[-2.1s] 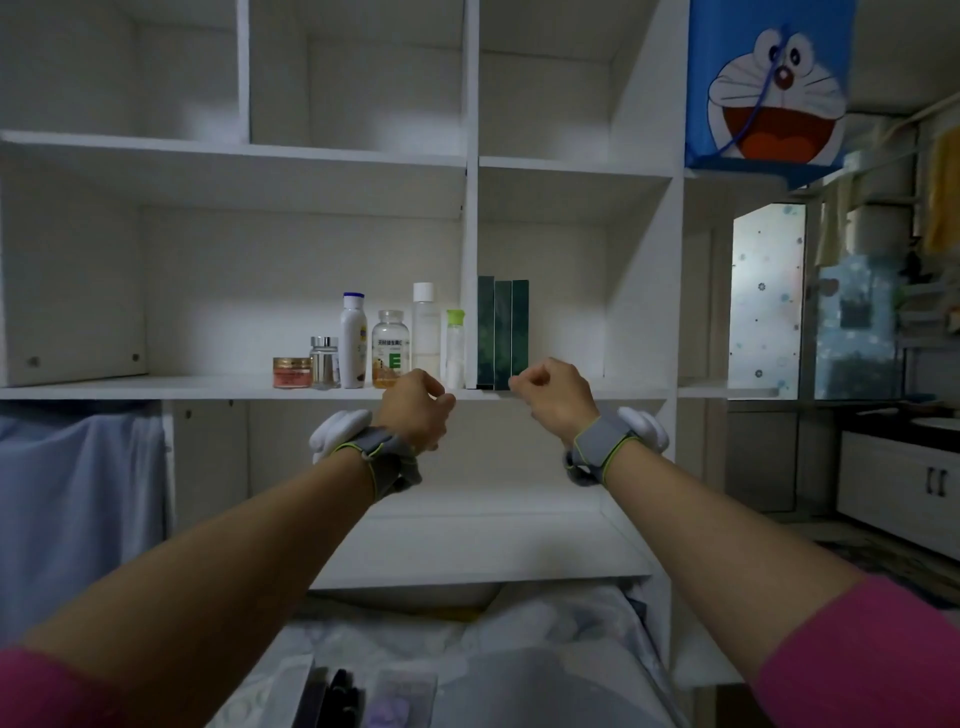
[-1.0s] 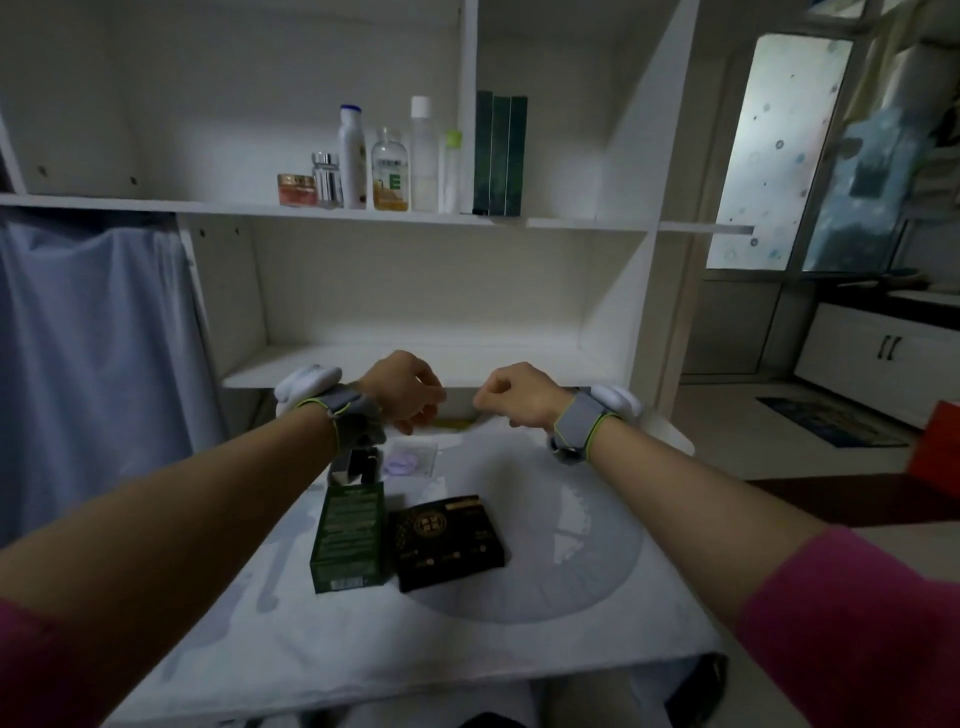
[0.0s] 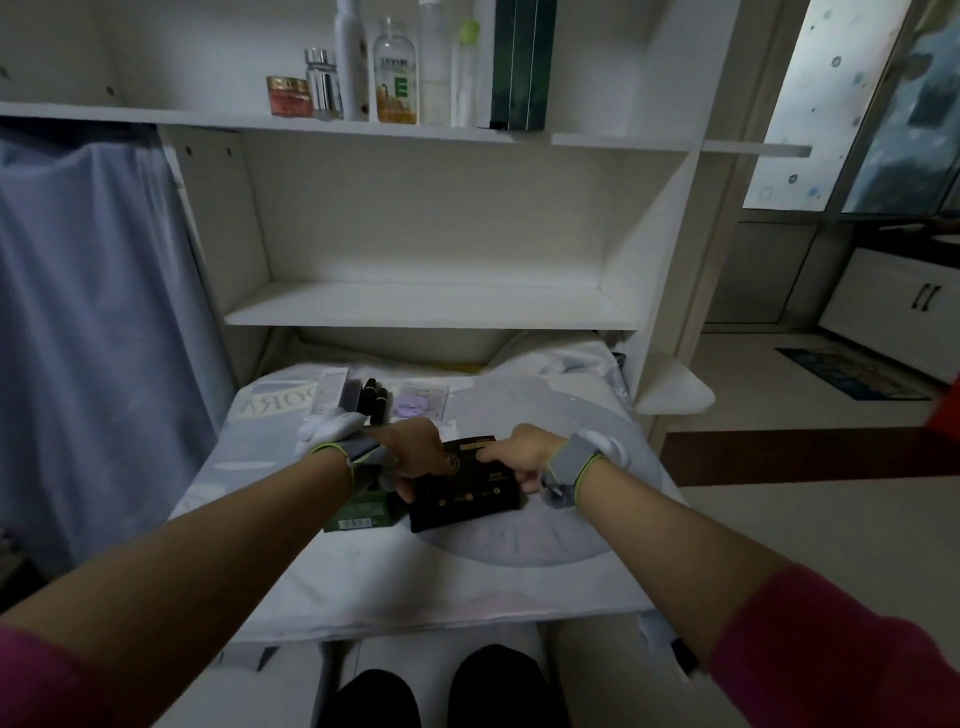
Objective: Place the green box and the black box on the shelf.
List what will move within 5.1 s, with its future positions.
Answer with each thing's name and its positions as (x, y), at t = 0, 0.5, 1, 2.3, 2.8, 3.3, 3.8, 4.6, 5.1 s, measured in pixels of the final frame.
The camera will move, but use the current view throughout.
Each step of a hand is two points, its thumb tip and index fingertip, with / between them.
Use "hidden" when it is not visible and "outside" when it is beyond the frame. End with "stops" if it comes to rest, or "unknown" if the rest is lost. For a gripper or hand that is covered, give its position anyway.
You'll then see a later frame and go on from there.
green carton with gold print: (363, 507) (363, 507) (357, 482) (507, 269) (570, 153) (600, 56) (578, 55) (563, 82) (563, 82)
flat black box with gold print: (463, 485) (468, 463) (455, 448) (570, 285) (635, 158) (656, 51) (623, 51) (598, 69) (594, 76)
left hand: (451, 466)/(434, 472) (370, 414)/(361, 422) (370, 453)/(349, 468) (514, 278)/(467, 262) (579, 165)/(534, 139) (620, 66)/(571, 37) (598, 60)/(552, 43) (563, 127)/(537, 71) (547, 150)/(526, 93)
right hand: (475, 454)/(497, 466) (491, 440)/(504, 446) (468, 431)/(479, 430) (567, 276)/(591, 272) (627, 147)/(655, 142) (644, 44)/(674, 33) (616, 45)/(641, 41) (581, 74)/(608, 71) (577, 85)/(601, 81)

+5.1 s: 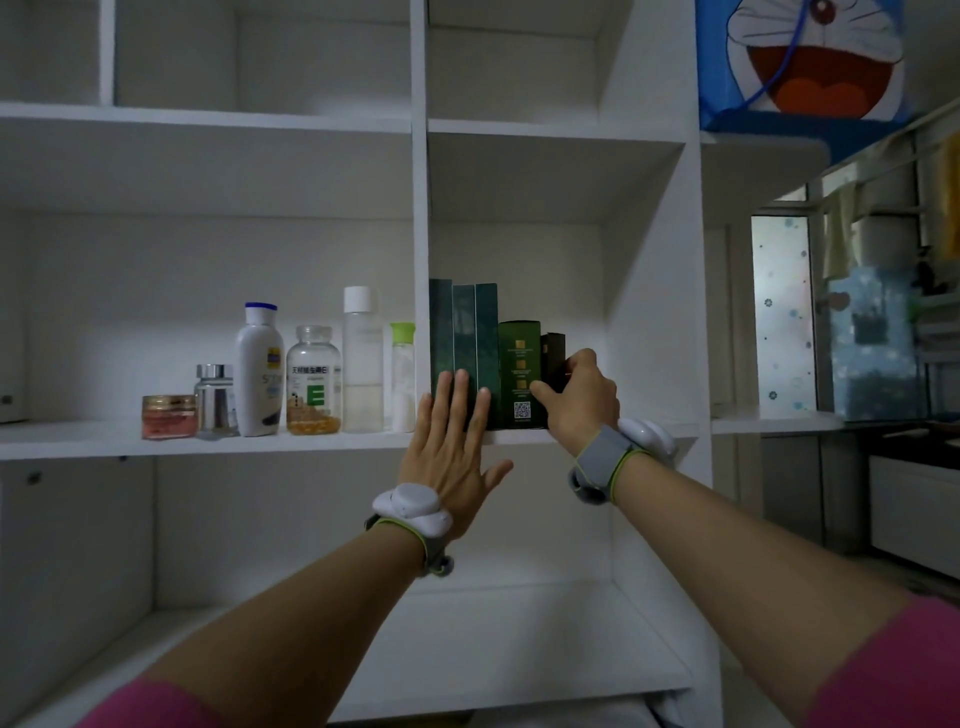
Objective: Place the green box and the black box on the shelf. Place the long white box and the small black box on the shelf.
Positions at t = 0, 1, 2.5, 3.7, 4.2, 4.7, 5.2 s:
left hand: (509, 455)/(475, 389) (503, 460)/(483, 388) (435, 358)/(439, 302) outside/(199, 632) outside outside outside
right hand: (536, 379)/(566, 371) (536, 402)/(564, 380) (533, 379)/(574, 353) (311, 703)/outside outside outside outside

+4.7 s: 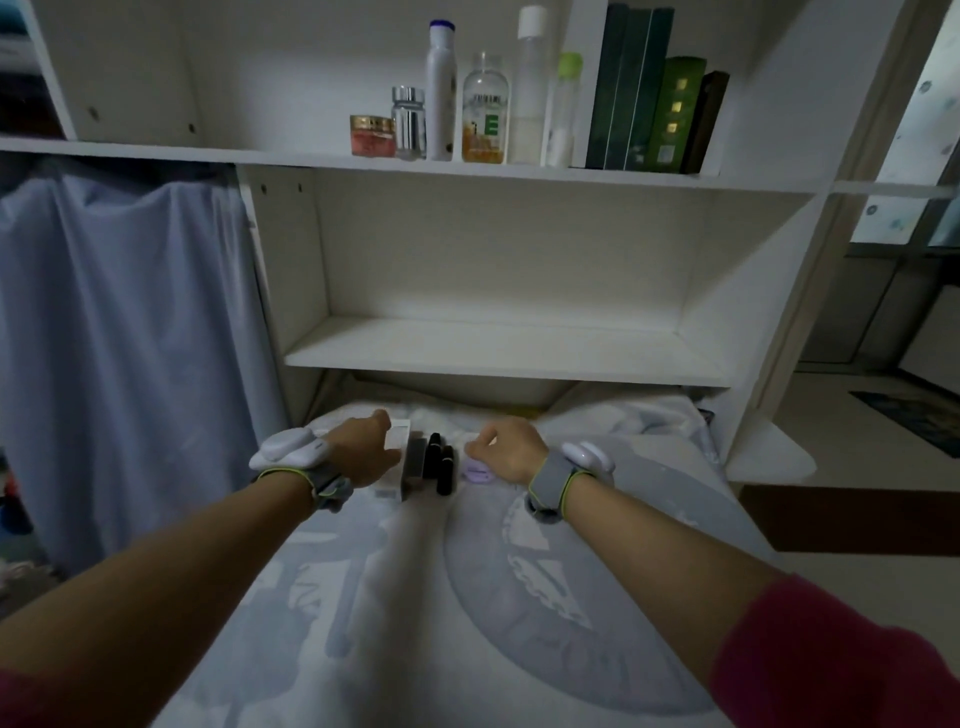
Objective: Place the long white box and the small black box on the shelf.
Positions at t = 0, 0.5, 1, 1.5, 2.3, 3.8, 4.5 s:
long white box: (393, 458) (399, 448) (392, 445) (435, 403) (496, 401) (716, 168) (754, 95)
small dark box: (414, 459) (418, 452) (411, 451) (443, 412) (530, 404) (747, 189) (783, 131)
left hand: (398, 447)/(383, 425) (436, 469)/(418, 429) (423, 466)/(401, 442) (457, 421)/(429, 384) (505, 420)/(500, 410) (734, 166)/(696, 160) (784, 97)/(737, 90)
right hand: (470, 441)/(487, 464) (483, 466)/(480, 457) (485, 457)/(474, 456) (440, 409)/(433, 431) (511, 398)/(502, 406) (749, 192)/(741, 180) (772, 132)/(778, 119)

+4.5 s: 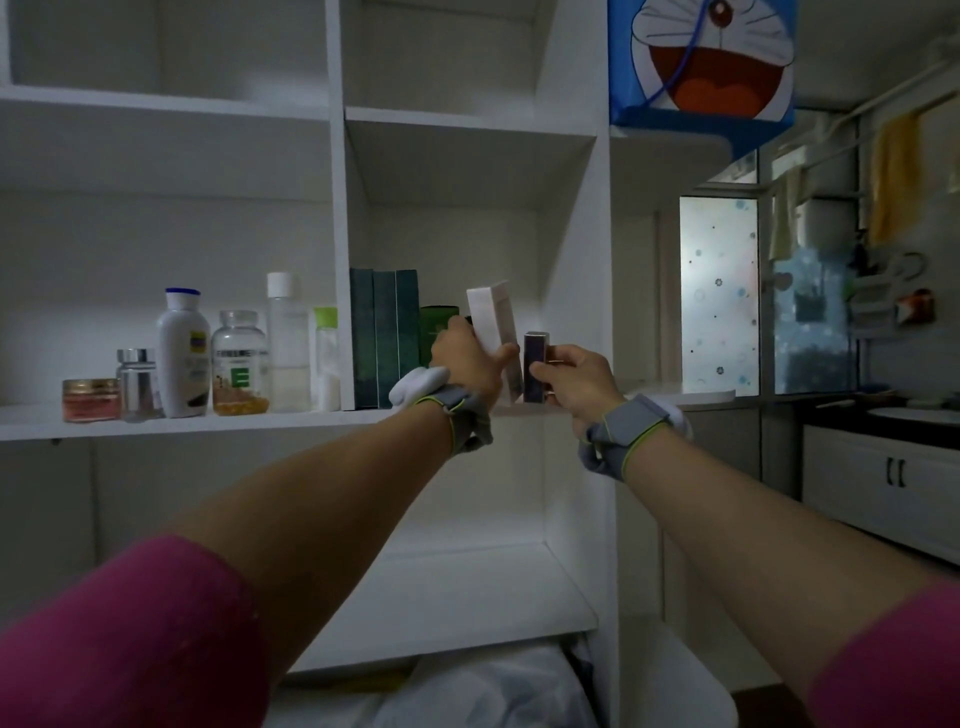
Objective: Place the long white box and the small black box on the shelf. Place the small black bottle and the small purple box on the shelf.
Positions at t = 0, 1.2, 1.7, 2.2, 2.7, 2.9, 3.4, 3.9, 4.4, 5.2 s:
small dark box: (535, 368) (513, 369) stops
left hand: (519, 343)/(481, 336) (487, 383)/(462, 403) (488, 387)/(459, 404) (491, 381)/(461, 410) (441, 374)/(412, 421) (400, 398)/(370, 448) (271, 500)/(237, 563) (122, 701)/outside outside outside
right hand: (527, 368)/(531, 356) (513, 366)/(511, 364) (518, 383)/(504, 375) (535, 375)/(529, 363) (521, 380)/(511, 365) (493, 391)/(482, 380) (397, 486)/(393, 498) (304, 678)/(297, 675) outside outside

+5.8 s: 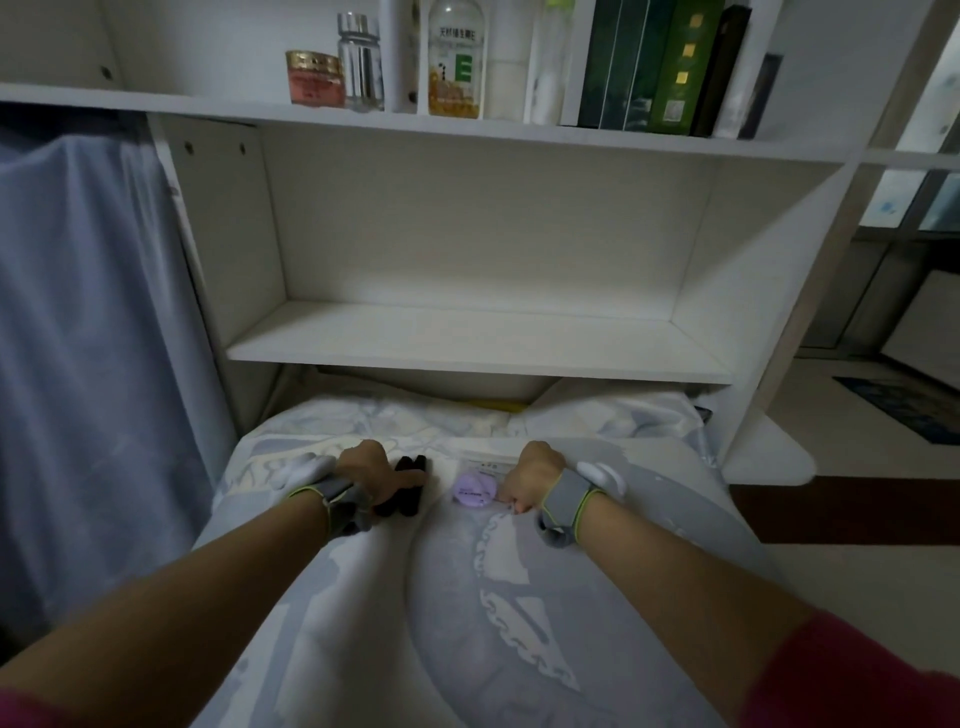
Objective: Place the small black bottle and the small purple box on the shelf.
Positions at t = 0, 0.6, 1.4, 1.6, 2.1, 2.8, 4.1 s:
bunch of small black lipstick-like bottles: (405, 486) (418, 480) (491, 436) (532, 412) (660, 305) (790, 113) (812, 96)
small clear pack with purple disc: (478, 485) (483, 481) (563, 442) (603, 416) (726, 317) (862, 108) (836, 87)
left hand: (422, 473)/(380, 488) (433, 495)/(398, 487) (518, 442)/(498, 452) (560, 416)/(545, 430) (705, 297)/(674, 310) (837, 106)/(794, 111) (818, 107)/(800, 108)
right hand: (493, 481)/(516, 477) (497, 486)/(519, 486) (581, 443)/(594, 446) (618, 413)/(638, 424) (762, 312)/(769, 318) (914, 107)/(910, 120) (855, 100)/(858, 105)

